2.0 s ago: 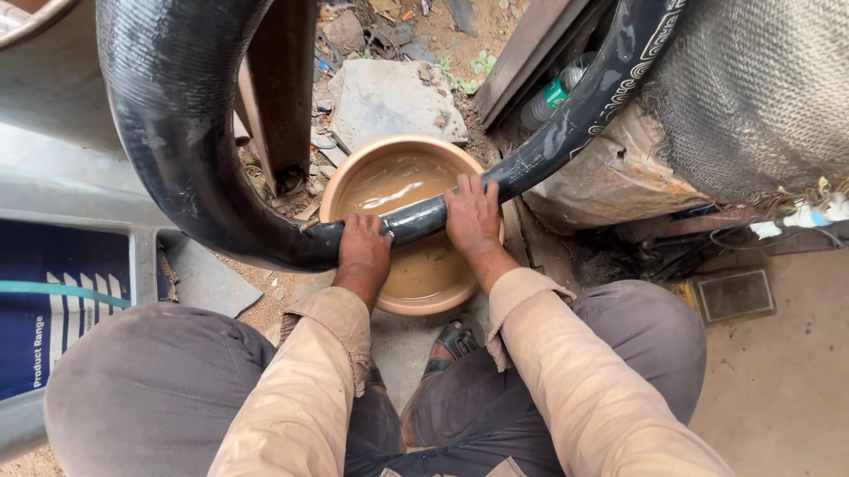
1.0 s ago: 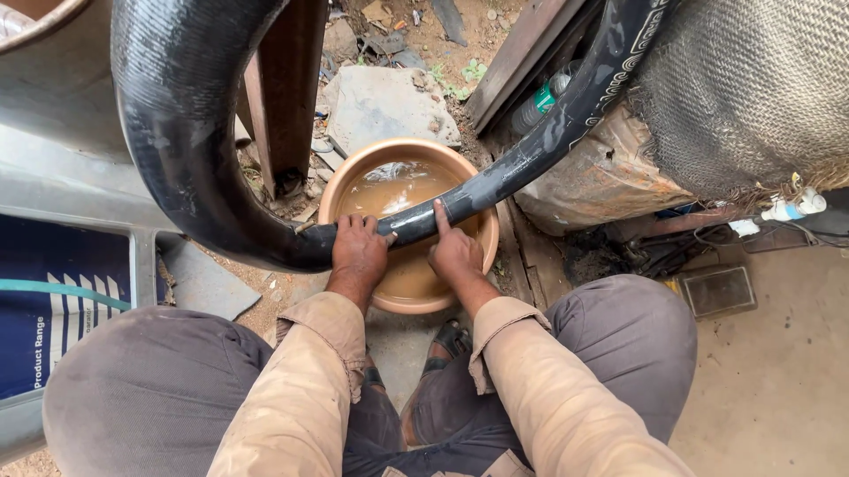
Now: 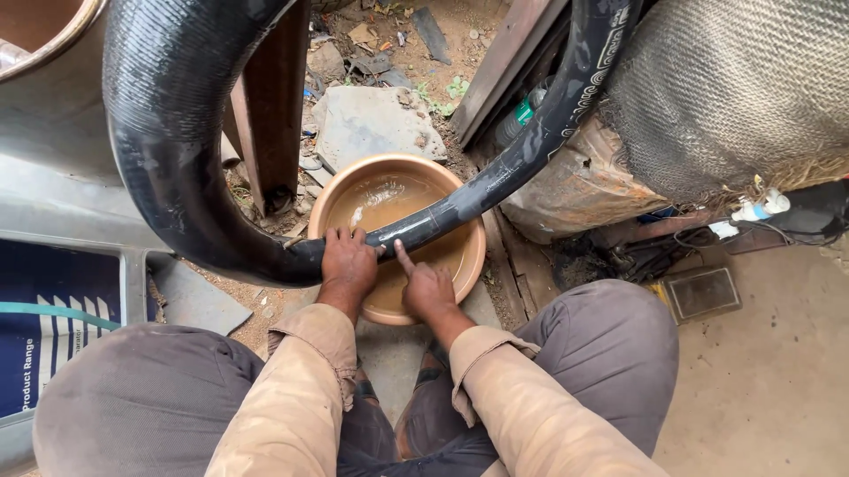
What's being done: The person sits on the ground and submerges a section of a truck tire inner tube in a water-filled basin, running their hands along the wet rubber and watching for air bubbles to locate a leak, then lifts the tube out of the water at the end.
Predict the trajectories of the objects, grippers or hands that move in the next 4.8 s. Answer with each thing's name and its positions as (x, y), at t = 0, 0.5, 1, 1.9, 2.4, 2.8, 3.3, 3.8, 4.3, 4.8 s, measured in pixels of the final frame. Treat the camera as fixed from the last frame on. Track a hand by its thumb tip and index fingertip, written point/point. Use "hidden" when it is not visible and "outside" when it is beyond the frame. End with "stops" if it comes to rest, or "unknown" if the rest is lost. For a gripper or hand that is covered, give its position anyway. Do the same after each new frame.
left hand: (368, 258)/(374, 254) (372, 255)/(379, 255) (369, 255)/(379, 251) (368, 254)/(375, 252) (367, 252)/(371, 239) (363, 252)/(371, 238) (362, 252)/(372, 236) (366, 249)/(373, 236) (363, 249)/(374, 231) (375, 249)/(380, 235)
right hand: (412, 286)/(399, 240) (402, 273)/(388, 228) (399, 283)/(387, 229) (412, 289)/(401, 241) (397, 279)/(387, 224) (415, 266)/(403, 217) (397, 273)/(391, 220) (395, 289)/(398, 232) (425, 272)/(440, 218) (424, 259)/(442, 212)

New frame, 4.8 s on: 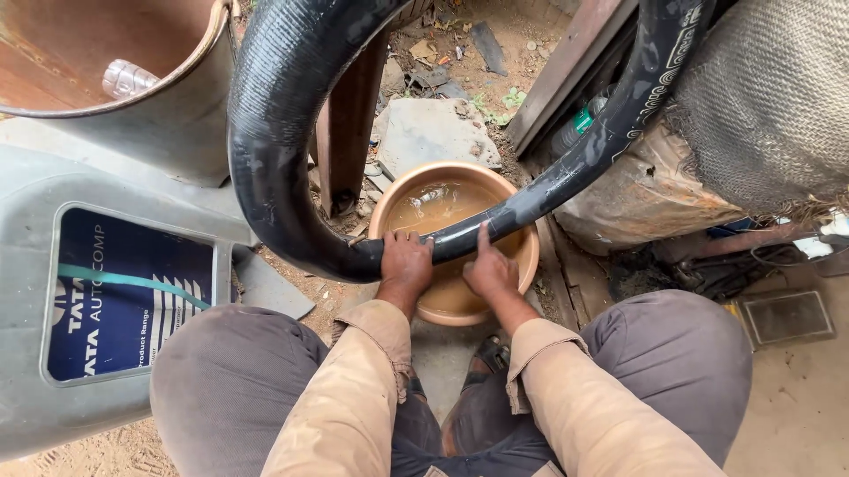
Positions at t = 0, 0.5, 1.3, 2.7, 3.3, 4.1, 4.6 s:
left hand: (422, 256)/(427, 242) (422, 254)/(427, 242) (418, 259)/(421, 243) (412, 262)/(414, 246) (414, 264)/(407, 249) (415, 265)/(407, 250) (413, 254)/(411, 243)
right hand: (470, 266)/(489, 220) (462, 276)/(474, 220) (453, 264)/(458, 254) (471, 237)/(489, 197) (481, 217)/(489, 205) (481, 220)/(490, 204) (485, 222)/(496, 200)

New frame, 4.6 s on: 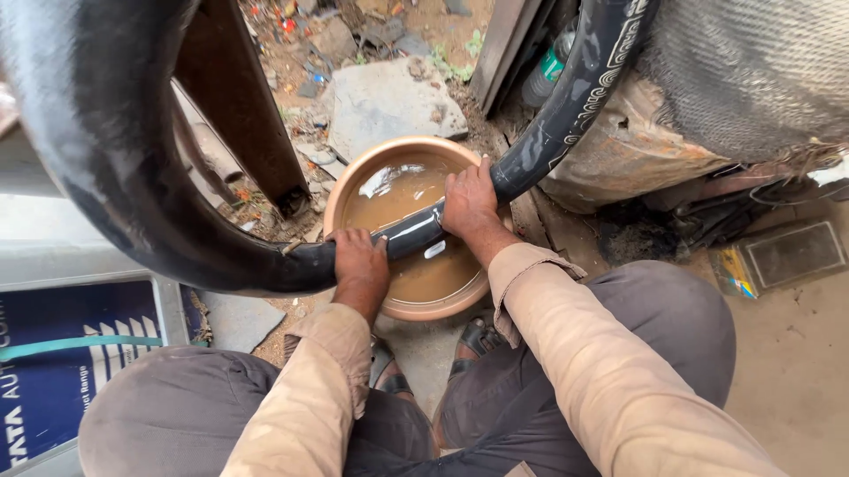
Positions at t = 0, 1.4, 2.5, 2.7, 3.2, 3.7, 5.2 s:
left hand: (380, 251)/(378, 238) (367, 280)/(392, 257) (388, 271)/(379, 260) stops
right hand: (451, 205)/(461, 179) (460, 222)/(465, 180) (447, 216)/(447, 200) stops

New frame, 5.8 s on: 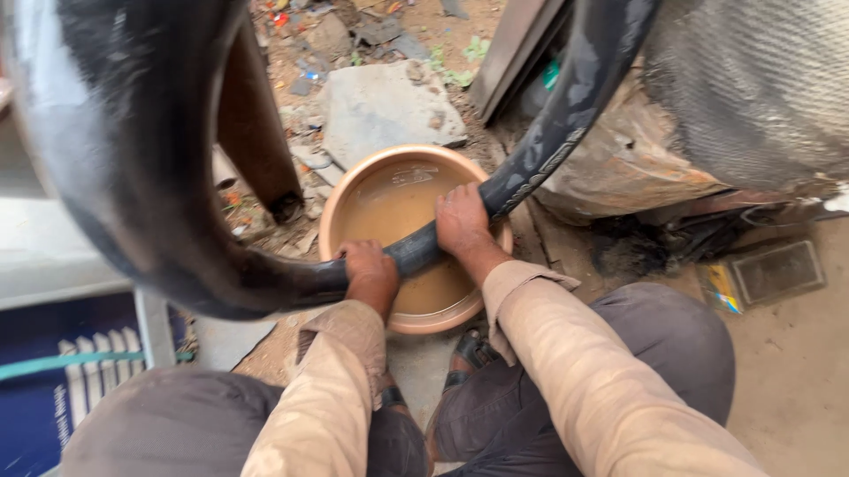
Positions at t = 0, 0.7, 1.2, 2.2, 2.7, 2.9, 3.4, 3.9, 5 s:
black rubber inner tube: (414, 250) (403, 254) (375, 278) (417, 249) stops
left hand: (387, 279)/(379, 263) (371, 270)/(375, 264) (328, 291)/(316, 271) (371, 280)/(387, 262) (386, 272)/(379, 265) (383, 278)/(374, 266) (382, 273)/(373, 262) (379, 281)/(372, 264) (376, 284)/(372, 266)
right hand: (447, 218)/(449, 203) (442, 226)/(441, 215) (400, 264)/(394, 240) (451, 233)/(466, 193) (445, 235)/(456, 196) stops

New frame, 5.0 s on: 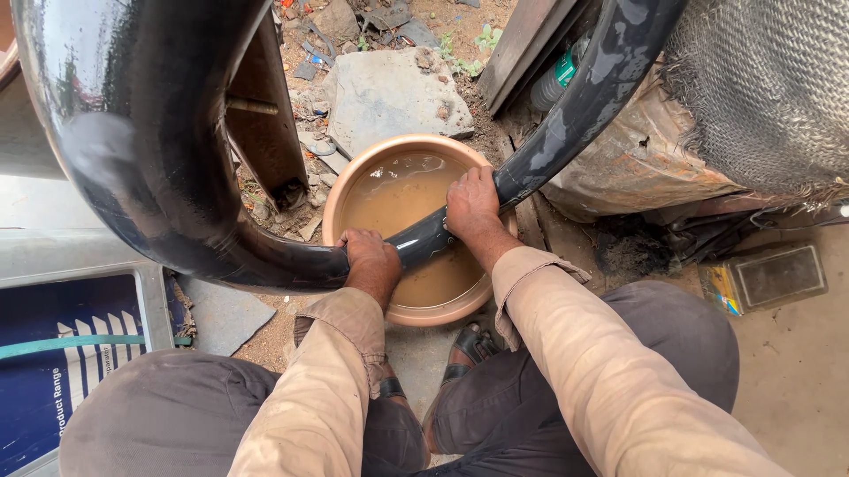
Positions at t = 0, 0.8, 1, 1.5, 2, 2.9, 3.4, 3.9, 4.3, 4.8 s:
black rubber inner tube: (421, 240) (400, 259) (390, 266) (437, 239) (425, 237) stops
left hand: (383, 271)/(379, 252) (353, 284)/(367, 272) (334, 286)/(319, 271) (384, 284)/(406, 248) (383, 276)/(397, 248) (391, 269)/(382, 255) stops
right hand: (450, 220)/(465, 187) (433, 241)/(449, 204) (416, 253)/(429, 224) (483, 219)/(488, 174) (457, 225)/(467, 182) (456, 197)/(461, 179) (457, 202)/(463, 179) (459, 197)/(463, 179) stops

